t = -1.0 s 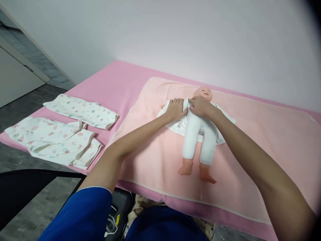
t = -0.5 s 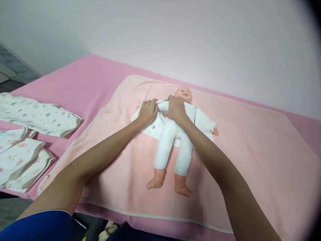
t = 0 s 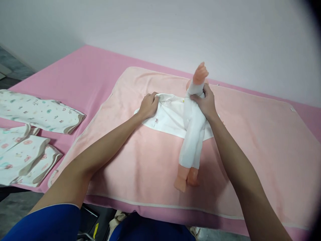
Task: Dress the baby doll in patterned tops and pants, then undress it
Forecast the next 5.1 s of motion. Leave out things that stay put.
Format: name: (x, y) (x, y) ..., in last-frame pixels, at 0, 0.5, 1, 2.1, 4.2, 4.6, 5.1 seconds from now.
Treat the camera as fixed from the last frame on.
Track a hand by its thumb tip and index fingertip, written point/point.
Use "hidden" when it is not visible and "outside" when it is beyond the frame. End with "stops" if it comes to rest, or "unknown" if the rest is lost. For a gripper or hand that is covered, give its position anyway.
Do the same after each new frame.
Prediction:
baby doll with white cloth body: (195, 118) (183, 115) (184, 110) (179, 116) (287, 139) stops
white baby top with green pattern: (172, 117) (163, 119) (162, 115) (203, 125) (174, 115) (179, 118) (182, 117)
left hand: (159, 94)/(161, 97) (157, 85)/(147, 73) (201, 113)/(203, 109) (191, 102)/(190, 91) (232, 125)/(232, 121) (148, 109)/(139, 107) (173, 128)/(169, 118)
right hand: (191, 96)/(193, 88) (192, 103)/(188, 93) (204, 112)/(203, 107) (217, 111)/(220, 107) unknown

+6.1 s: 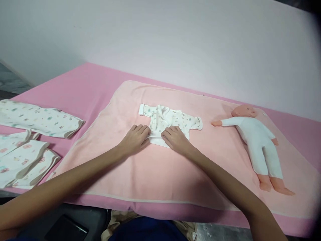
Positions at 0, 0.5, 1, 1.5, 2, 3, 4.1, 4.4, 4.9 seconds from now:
white baby top with green pattern: (170, 123) (167, 127) (167, 128) (168, 126) (188, 100) (207, 155) (202, 142) (188, 126) (181, 117)
left hand: (148, 138)/(150, 138) (151, 112)/(151, 108) (150, 108)/(149, 105) (160, 109)/(154, 107) (180, 82)/(168, 78) unknown
right hand: (163, 138)/(162, 139) (160, 126)/(163, 123) (179, 121)/(177, 121) (185, 115)/(189, 118) (222, 69)/(223, 88) outside (238, 122)/(233, 109) (213, 104)/(198, 91) (172, 140)/(170, 130)

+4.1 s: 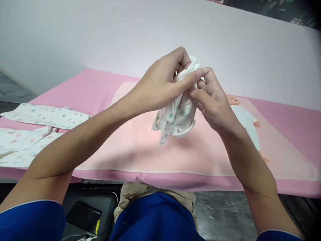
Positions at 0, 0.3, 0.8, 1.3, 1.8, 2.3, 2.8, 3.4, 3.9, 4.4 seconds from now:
white baby top with green pattern: (178, 107) (174, 106) (170, 102) (179, 90) (175, 99) (140, 100) (47, 90) (39, 117) (46, 114) (46, 114)
white baby top with pink flowers: (23, 142) (23, 142) (23, 142) (23, 142) (23, 142) (23, 142) (23, 142) (23, 142) (59, 131) (133, 110)
left hand: (205, 73)/(187, 78) (189, 72)/(177, 79) (184, 70)/(171, 80) (188, 58)/(178, 71) (182, 75)/(184, 71) (130, 93)/(135, 81) (37, 92)/(26, 83) (44, 113)/(51, 114) unknown
right hand: (186, 86)/(190, 83) (179, 82)/(176, 79) (162, 114)/(162, 110) (170, 103)/(181, 72) (166, 106)/(163, 95) (132, 118)/(133, 114) unknown

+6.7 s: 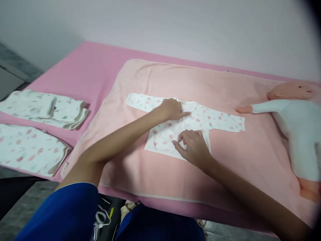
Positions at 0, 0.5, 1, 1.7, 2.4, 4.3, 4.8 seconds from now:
white baby top with pink flowers: (178, 127) (177, 128) (178, 127) (176, 126) (175, 124) (173, 126) (171, 125)
left hand: (187, 113)/(175, 114) (183, 115)/(176, 117) (180, 107)/(174, 108) (155, 100)/(153, 100) (190, 111)/(186, 109) (200, 120)/(199, 111) (252, 120)/(247, 108)
right hand: (175, 141)/(180, 144) (171, 146)/(178, 150) (174, 145)/(181, 151) (134, 151)/(124, 146) (184, 146)/(188, 148) (202, 164)/(196, 144) unknown

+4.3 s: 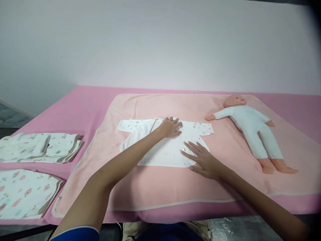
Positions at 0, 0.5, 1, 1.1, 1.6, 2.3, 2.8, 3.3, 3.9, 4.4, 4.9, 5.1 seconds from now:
baby doll with white cloth body: (249, 122) (249, 122) (250, 121) (249, 120) (185, 128) (170, 139) (173, 135) (172, 136) (175, 136) (172, 137) (166, 136) (166, 136)
white baby top with pink flowers: (165, 142) (163, 141) (163, 141) (163, 141) (163, 141) (163, 141) (165, 145) (157, 146) (158, 145) (150, 131) (187, 139) (188, 137)
left hand: (182, 131)/(181, 124) (220, 124)/(215, 116) (226, 112)/(222, 110) (223, 111)/(218, 109) (156, 116)/(151, 117) (146, 143)/(143, 143) (153, 129)/(150, 127) (146, 118)/(142, 121) (158, 117)/(158, 119) (197, 129)/(193, 124) (187, 124)/(180, 124) (188, 130)/(181, 127)

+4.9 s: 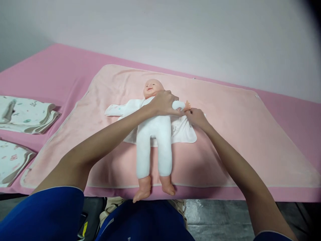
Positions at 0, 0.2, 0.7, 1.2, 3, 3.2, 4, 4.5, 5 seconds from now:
baby doll with white cloth body: (155, 120) (155, 121) (156, 122) (160, 108) stops
white baby top with pink flowers: (178, 127) (179, 126) (179, 126) (179, 121) (167, 107) (169, 106) (169, 110) (166, 103) (165, 106)
left hand: (180, 111)/(172, 109) (179, 118)/(173, 114) (182, 107)/(186, 102) (135, 116)/(131, 113) (123, 95)/(126, 85) (117, 95)/(124, 88) (138, 128)/(138, 126) (158, 118)/(160, 118) (159, 129)/(160, 128)
right hand: (186, 113)/(189, 117) (198, 113)/(201, 116) (187, 113)/(191, 117) (188, 129)/(194, 127) (195, 111)/(192, 101) (204, 113)/(201, 96) (180, 133)/(185, 134) (163, 125)/(167, 121) (167, 127)/(168, 129)

